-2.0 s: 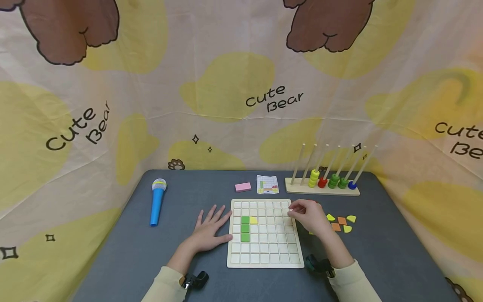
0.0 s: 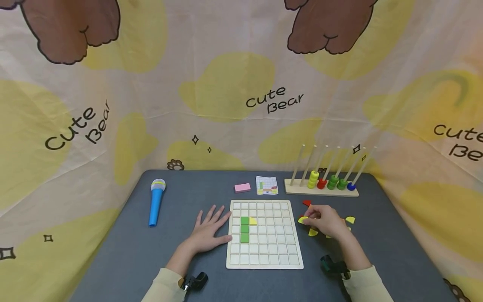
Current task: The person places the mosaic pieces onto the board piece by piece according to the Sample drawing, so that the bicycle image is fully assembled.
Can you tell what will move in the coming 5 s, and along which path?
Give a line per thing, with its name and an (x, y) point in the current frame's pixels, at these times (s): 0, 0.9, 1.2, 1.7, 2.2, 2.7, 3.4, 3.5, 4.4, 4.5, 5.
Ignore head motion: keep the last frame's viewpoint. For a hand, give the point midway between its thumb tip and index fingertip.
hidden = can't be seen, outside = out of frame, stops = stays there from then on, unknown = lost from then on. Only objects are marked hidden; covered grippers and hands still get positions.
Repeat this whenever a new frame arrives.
yellow quarter-circle mosaic piece: (303, 220) (266, 227) (257, 229) (250, 237) (240, 244) (234, 249) stops
right hand: (301, 220) (263, 227) (255, 230) (248, 237) (239, 245) (232, 249) (236, 240) (239, 237) (272, 220) (277, 218) (296, 215)

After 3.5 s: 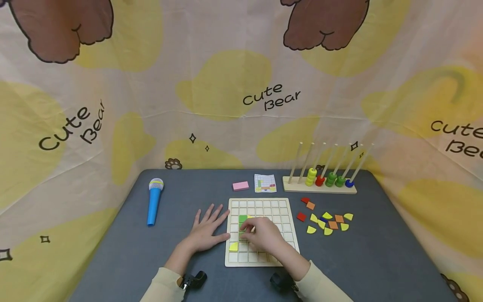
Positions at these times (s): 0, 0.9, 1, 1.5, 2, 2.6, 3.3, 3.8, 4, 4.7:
yellow quarter-circle mosaic piece: (313, 218) (313, 218) (313, 218) hidden hidden (313, 218) (311, 213) (296, 211) (290, 213) (269, 221)
right hand: (238, 235) (270, 218) (275, 216) (295, 213) (307, 215) (311, 219) (309, 216) (294, 213) (287, 215) (266, 223)

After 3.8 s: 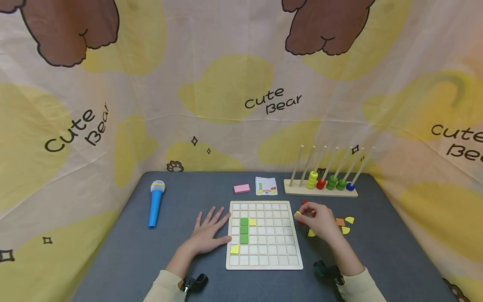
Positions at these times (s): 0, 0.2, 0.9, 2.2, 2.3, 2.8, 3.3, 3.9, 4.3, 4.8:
yellow quarter-circle mosaic piece: (297, 214) (291, 215) (271, 223) (243, 250) stops
right hand: (295, 215) (288, 217) (267, 225) (240, 249) (240, 250) (246, 242) (264, 231) (286, 228) (299, 230) (309, 233)

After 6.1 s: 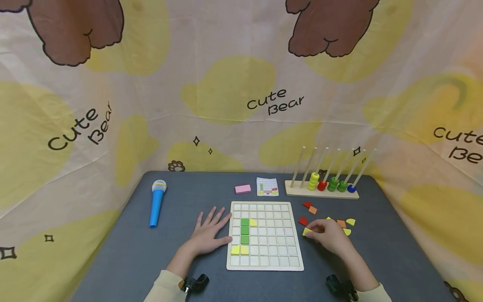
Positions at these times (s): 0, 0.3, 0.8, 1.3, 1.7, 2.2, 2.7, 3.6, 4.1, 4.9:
yellow quarter-circle mosaic piece: (306, 232) (300, 230) (285, 234) (278, 231) (267, 237) (256, 237) (247, 242) (234, 261) stops
right hand: (304, 233) (297, 231) (283, 234) (277, 234) (265, 237) (249, 242) (242, 247) (232, 259) stops

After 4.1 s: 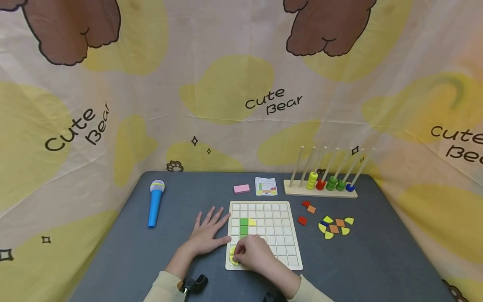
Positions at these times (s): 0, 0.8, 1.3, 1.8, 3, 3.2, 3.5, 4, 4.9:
yellow quarter-circle mosaic piece: (321, 227) (321, 227) (321, 227) (321, 227) (321, 227) (321, 227) (322, 227) (321, 227) (316, 212)
right hand: (231, 260) (231, 258) (250, 238) (272, 223) (312, 221) (316, 223) (320, 228) (319, 230) (312, 216)

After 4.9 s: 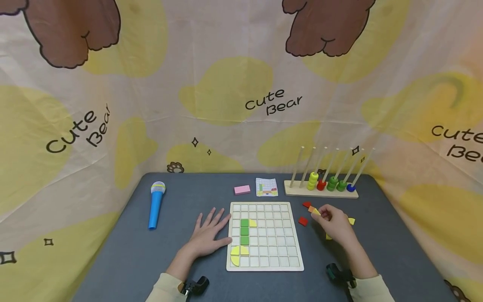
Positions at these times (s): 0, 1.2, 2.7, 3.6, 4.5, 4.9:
yellow quarter-circle mosaic piece: (316, 212) (293, 219) (257, 244) (242, 261) stops
right hand: (313, 216) (286, 221) (253, 240) (241, 259) (247, 246) (259, 234)

